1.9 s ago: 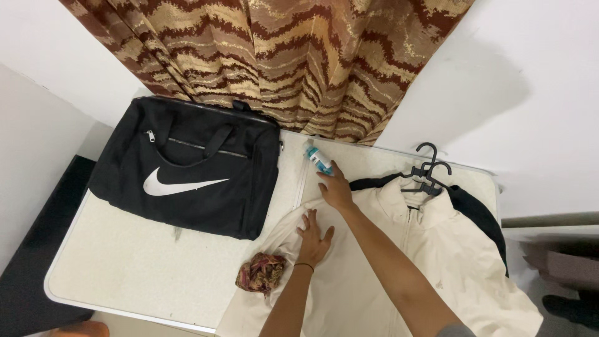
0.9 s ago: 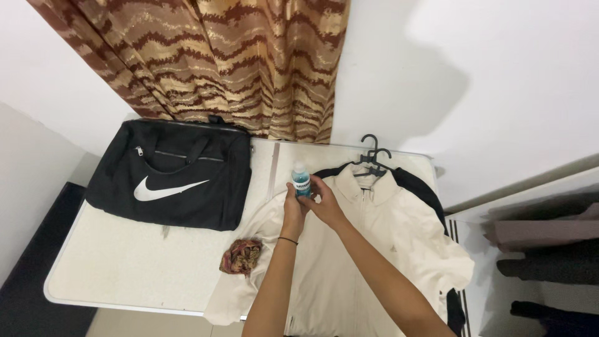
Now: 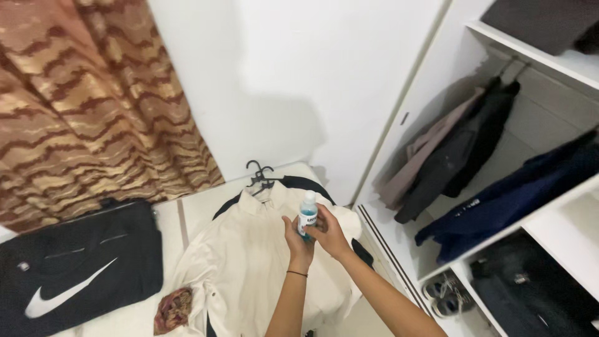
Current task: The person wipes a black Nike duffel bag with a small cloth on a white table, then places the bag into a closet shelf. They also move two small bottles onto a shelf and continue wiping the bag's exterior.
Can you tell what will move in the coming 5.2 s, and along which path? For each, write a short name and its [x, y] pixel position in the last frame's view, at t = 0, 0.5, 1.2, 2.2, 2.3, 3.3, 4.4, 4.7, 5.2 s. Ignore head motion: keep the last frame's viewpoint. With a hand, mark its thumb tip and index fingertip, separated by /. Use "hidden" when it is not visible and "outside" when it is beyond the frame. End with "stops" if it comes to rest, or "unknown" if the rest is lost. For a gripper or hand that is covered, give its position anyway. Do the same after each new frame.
small teal mouthwash bottle: [308, 214] [473, 221] outside outside outside outside hidden hidden hidden
left hand: [282, 215]/[308, 207] [450, 215]/[459, 215] outside outside outside outside [565, 97]/[544, 60] [441, 146]/[409, 115] [296, 267]/[255, 256]
right hand: [303, 227]/[307, 204] [460, 230]/[465, 212] outside outside outside outside outside [516, 105]/[494, 92] [346, 207]/[333, 198]

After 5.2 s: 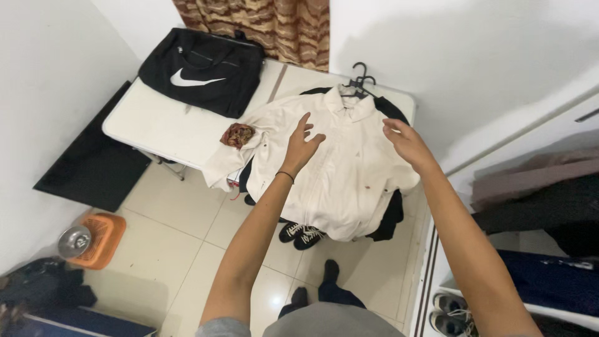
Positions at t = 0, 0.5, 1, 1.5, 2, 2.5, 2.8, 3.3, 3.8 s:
small red-brown patterned cloth: [238, 136] [238, 136] [238, 136] [242, 140] [240, 139] [220, 117] [237, 96] [223, 92] [219, 86]
black Nike duffel bag: [203, 71] [203, 71] [203, 71] [203, 71] [203, 71] [203, 71] [215, 63] [220, 68] [222, 65]
left hand: [323, 136]/[308, 112] [226, 160]/[210, 149] [192, 155]/[185, 149] [178, 136]/[177, 135] [181, 120]/[183, 118] [194, 106]/[198, 104] [189, 92]/[194, 83] [194, 103]/[197, 91] [179, 98]/[188, 85]
right hand: [384, 127]/[384, 120] [274, 149]/[272, 145] [227, 151]/[230, 150] [233, 145]/[236, 138] [238, 141]/[238, 136] [218, 113]/[223, 107] [236, 95]/[238, 88] [223, 96]/[223, 87] [214, 89]/[212, 84]

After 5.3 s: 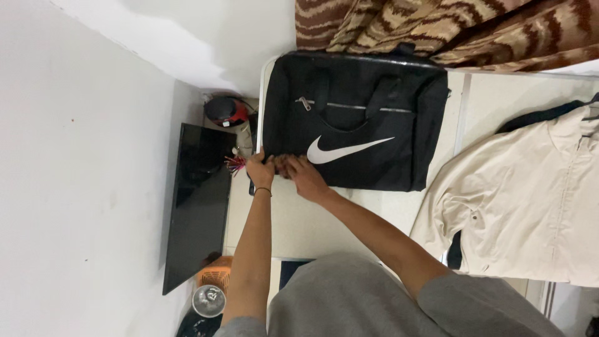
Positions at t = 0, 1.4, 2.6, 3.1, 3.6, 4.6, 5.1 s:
small red-brown patterned cloth: [283, 166] [367, 178] [324, 193] [335, 195] [339, 203] [450, 150] [407, 153]
black Nike duffel bag: [354, 122] [337, 143] [333, 143] [336, 142] [334, 139] [340, 145] [336, 147]
left hand: [272, 154]/[262, 144] [315, 194]/[292, 179] [319, 204]/[294, 182] [319, 202]/[296, 181] [319, 200]/[297, 179] [361, 192]/[346, 172] [362, 177]/[351, 153]
right hand: [300, 172]/[289, 159] [368, 195]/[365, 183] [342, 195]/[334, 185] [353, 191]/[342, 180] [355, 202]/[349, 187] [453, 169]/[454, 154] [410, 178]/[413, 162]

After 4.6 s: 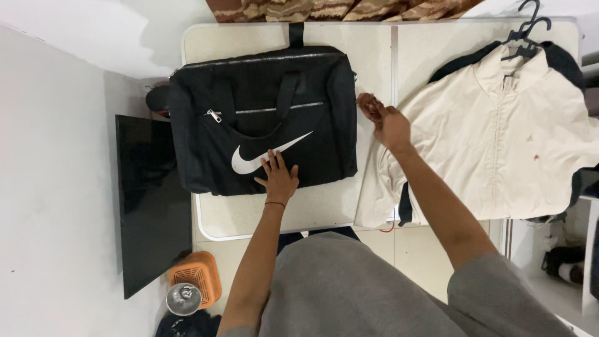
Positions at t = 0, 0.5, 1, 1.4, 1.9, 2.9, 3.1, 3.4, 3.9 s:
small red-brown patterned cloth: [371, 107] [331, 118] [320, 98] [321, 121] [314, 149] [337, 40] [260, 136] [281, 41] [280, 86]
black Nike duffel bag: [265, 122] [260, 124] [256, 122] [260, 120] [261, 124] [268, 143] [261, 144] [269, 140] [270, 143]
left hand: [295, 165]/[278, 148] [293, 150]/[277, 128] [313, 133]/[311, 104] [314, 130]/[312, 103] [306, 126]/[300, 96] [311, 153]/[288, 128] [308, 155]/[290, 133] [306, 158]/[291, 135] [274, 156]/[273, 145]
right hand: [377, 125]/[375, 110] [339, 142]/[338, 125] [330, 127]/[326, 112] [328, 136]/[322, 123] [323, 154]/[309, 142] [332, 57]/[324, 52] [279, 129]/[275, 128] [288, 72]/[286, 70] [294, 90]/[286, 80]

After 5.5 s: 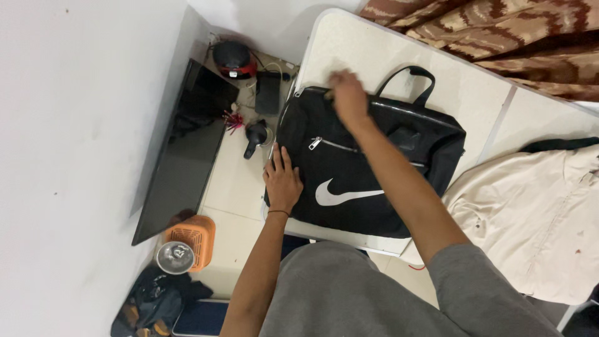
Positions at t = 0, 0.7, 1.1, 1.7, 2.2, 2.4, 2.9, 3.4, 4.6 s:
small red-brown patterned cloth: [338, 82] [317, 141] [317, 125] [325, 78] [383, 191] [361, 173] [419, 141] [428, 128] [436, 201]
black Nike duffel bag: [363, 164] [365, 160] [364, 157] [363, 165] [364, 163] [362, 162] [369, 159] [349, 156] [348, 161]
left hand: [297, 170]/[283, 148] [296, 166]/[281, 144] [295, 168]/[281, 146] [295, 169]/[279, 146] [305, 169]/[287, 143] [337, 166]/[334, 135] [386, 89]/[370, 50] [336, 145]/[344, 116] [349, 143]/[351, 116]
right hand: [322, 100]/[321, 98] [323, 139]/[314, 136] [324, 135]/[320, 131] [324, 102]/[317, 92] [377, 195]/[377, 187] [365, 181]/[364, 170] [417, 149]/[419, 135] [406, 144]/[408, 136] [435, 209]/[433, 201]

